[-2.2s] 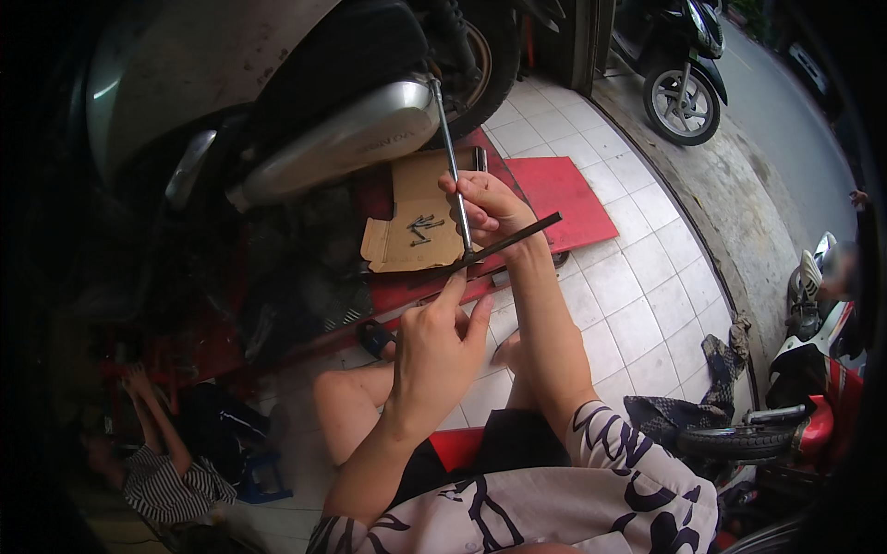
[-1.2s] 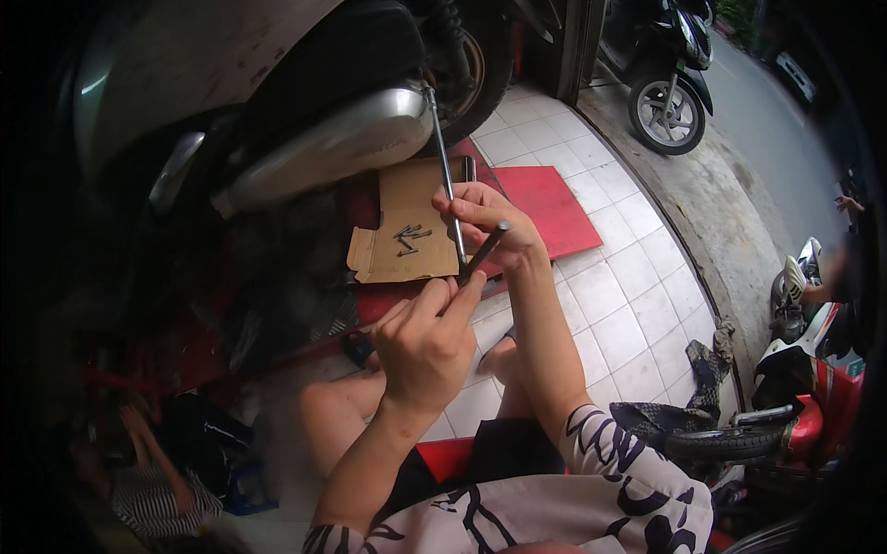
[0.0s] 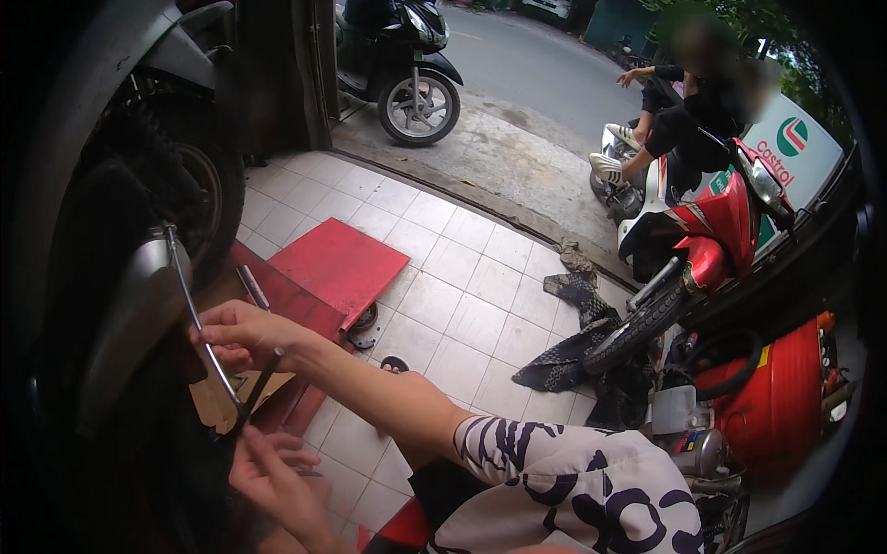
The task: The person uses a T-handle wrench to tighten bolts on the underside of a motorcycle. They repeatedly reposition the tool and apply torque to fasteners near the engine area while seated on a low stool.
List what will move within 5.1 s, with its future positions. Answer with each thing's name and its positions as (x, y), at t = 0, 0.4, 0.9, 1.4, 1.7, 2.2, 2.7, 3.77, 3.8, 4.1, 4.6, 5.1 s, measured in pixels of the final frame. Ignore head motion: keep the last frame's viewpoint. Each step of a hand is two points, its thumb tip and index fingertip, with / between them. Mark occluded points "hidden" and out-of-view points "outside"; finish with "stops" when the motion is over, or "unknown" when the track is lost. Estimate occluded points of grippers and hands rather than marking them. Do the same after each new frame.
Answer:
metal T-handle socket wrench: (198, 330) (188, 319) (193, 339) (193, 325) (187, 329) (202, 328) (208, 307) (204, 309) (210, 309) (202, 307) (201, 318) (199, 317)
left hand: (252, 421)/(249, 401) (230, 398)/(207, 368) (236, 425)/(178, 402) (248, 408)/(183, 399) (313, 410)/(280, 385) (277, 397)/(266, 350) (314, 386)/(240, 346) (240, 365)/(271, 334) (246, 355)/(280, 332) (289, 355)/(267, 342) (210, 408)/(166, 369) (337, 361)/(314, 330)
right hand: (199, 329)/(196, 342) (200, 365)/(205, 378) (203, 352)/(207, 365) (197, 335)/(197, 346) (192, 335)/(189, 345) (209, 321)/(207, 338) (225, 294)/(211, 311) (220, 290)/(204, 305) (220, 290)/(204, 305) (223, 305)/(217, 324) (222, 300)/(222, 322) (209, 321)/(205, 345)

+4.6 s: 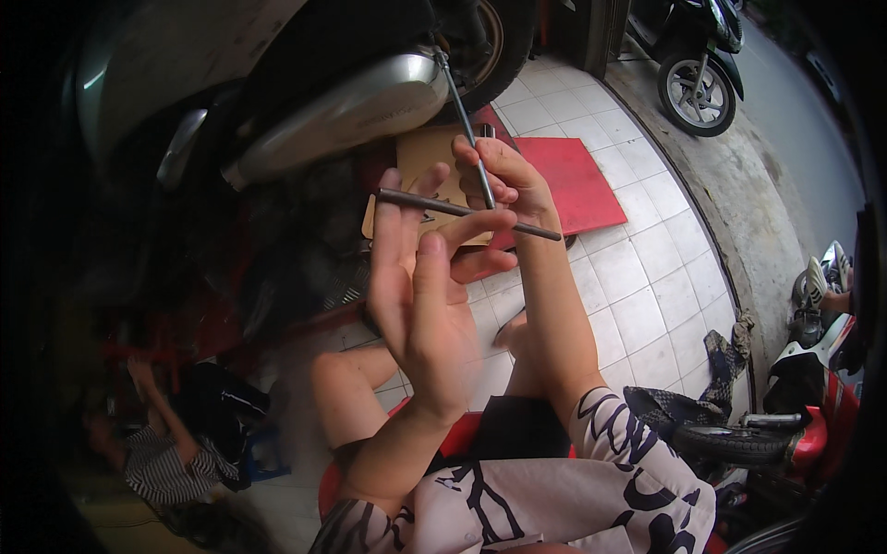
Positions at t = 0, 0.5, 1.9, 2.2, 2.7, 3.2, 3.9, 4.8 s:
metal T-handle socket wrench: (470, 138) (461, 138) (463, 144) (477, 137) (474, 136) (519, 152) (589, 154) (448, 466)
small steel bolt: hidden hidden hidden hidden hidden hidden (414, 205) (322, 350)
left hand: (444, 219)/(403, 159) (570, 262)/(572, 221) (401, 246)/(386, 221) (412, 241)/(469, 195) (391, 225)/(472, 222) (521, 293)/(534, 246) (419, 211)/(419, 204) (328, 356)/(332, 350)
right hand: (491, 139)/(477, 157) (463, 148)/(443, 166) (480, 145)/(459, 161) (484, 142)/(462, 156) (482, 143)/(456, 151) (512, 136)/(476, 121) (611, 201)/(592, 150) (513, 526)/(475, 472)

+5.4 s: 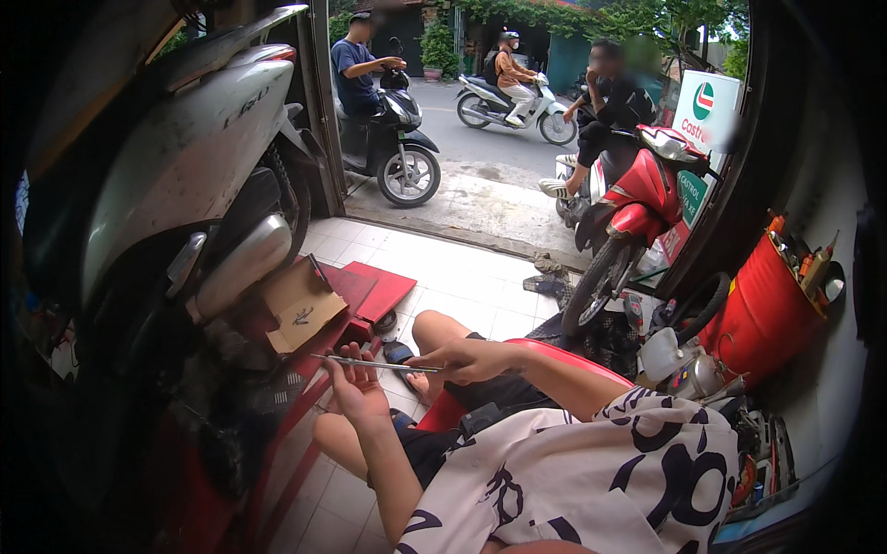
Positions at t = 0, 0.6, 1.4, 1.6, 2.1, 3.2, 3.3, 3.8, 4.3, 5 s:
metal T-handle socket wrench: (402, 367) (357, 362) (365, 286) (346, 279) (330, 276) stops
small steel bolt: (319, 356) (268, 375) (304, 299) (290, 275) (280, 262) (281, 263) (297, 243) hidden hidden hidden
left hand: (325, 358)/(330, 348) (273, 377)/(277, 365) (307, 300)/(315, 295) (297, 274)/(303, 274) (285, 263)/(289, 263) (279, 262)/(286, 262) (292, 264)/(299, 261) (325, 285)/(328, 280) stops
right hand: (448, 378)/(405, 360) (407, 360)/(383, 354) (428, 287)/(382, 274) (396, 293)/(359, 270) (381, 293)/(353, 269) (367, 292)/(345, 277) (365, 292)/(345, 281) (360, 268)/(351, 256) (372, 294)/(377, 285) (375, 288)/(359, 261)

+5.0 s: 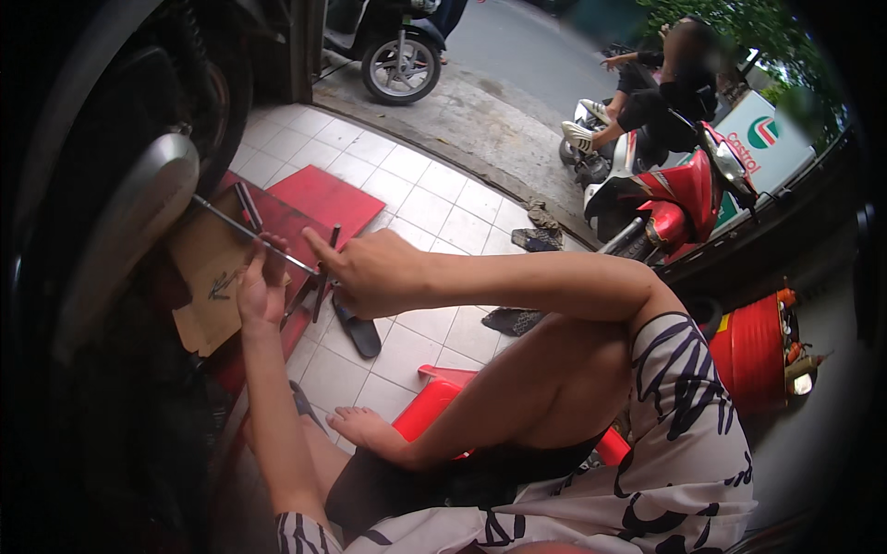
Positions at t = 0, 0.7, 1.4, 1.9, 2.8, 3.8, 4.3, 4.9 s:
left hand: (254, 243)/(262, 237) (264, 234)/(273, 230) (247, 232)/(261, 225) (250, 216)/(260, 210) (272, 229)/(279, 222) (246, 233)/(256, 224) (241, 231)/(253, 223) (231, 231)/(243, 222)
right hand: (343, 293)/(318, 231) (378, 305)/(341, 254) (372, 298)/(339, 246) (357, 297)/(289, 263) (363, 273)/(347, 219) (364, 300)/(340, 248) (346, 321)/(321, 292) (331, 362)/(285, 329)

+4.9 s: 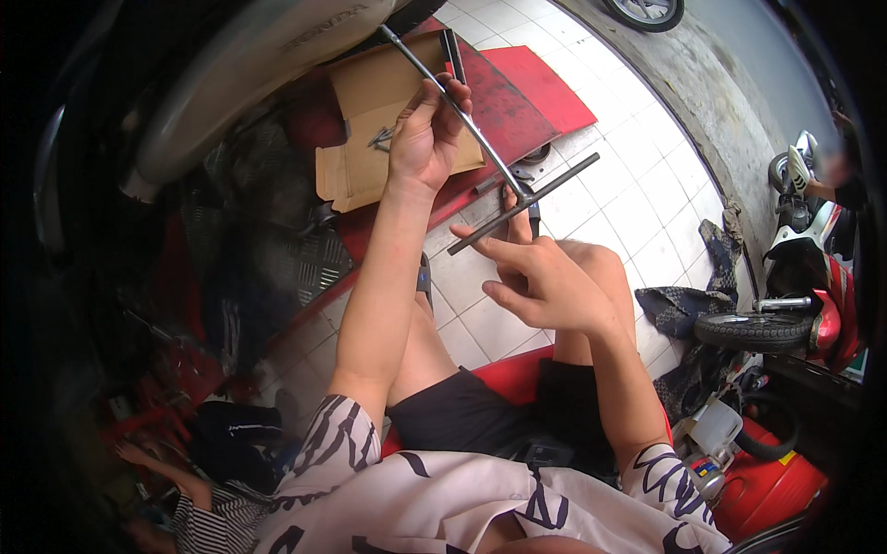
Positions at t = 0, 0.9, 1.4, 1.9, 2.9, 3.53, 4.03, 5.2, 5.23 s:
metal T-handle socket wrench: (459, 109) (464, 103) (463, 104) (454, 101) (442, 188) (448, 192) (435, 192) (373, 167) (376, 166)
right hand: (495, 284)/(457, 224) (546, 222)/(538, 181) (552, 170)/(521, 146) (487, 198)/(519, 212) (559, 242)/(573, 283) (562, 247)/(559, 291) (527, 257)/(521, 294) (414, 227)/(446, 265) (424, 222)/(448, 262)

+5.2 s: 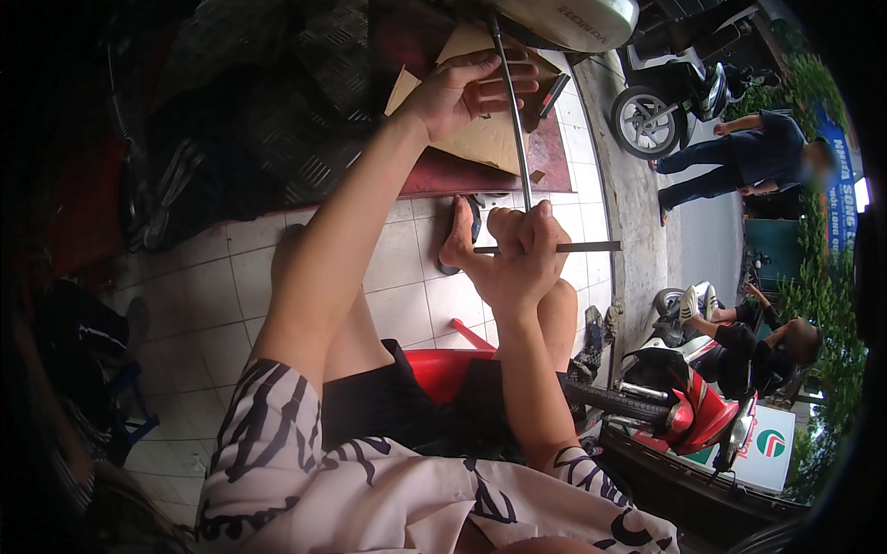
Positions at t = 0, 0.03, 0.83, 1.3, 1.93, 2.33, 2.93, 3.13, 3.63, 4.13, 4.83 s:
left hand: (499, 57)/(523, 60) (502, 65)/(527, 68) (515, 138)/(538, 136) (506, 130)/(527, 127) (503, 111)/(524, 115) (499, 104)/(519, 108) (499, 99)/(522, 103) stops
right hand: (547, 208)/(533, 253) (551, 208)/(533, 252) (583, 232)/(576, 217) (498, 275)/(482, 242) (526, 276)/(540, 217) (509, 289)/(522, 221) (520, 275)/(555, 211) (483, 290)/(510, 210) (511, 274)/(537, 216) (498, 280)/(541, 208) (511, 241)/(509, 250)

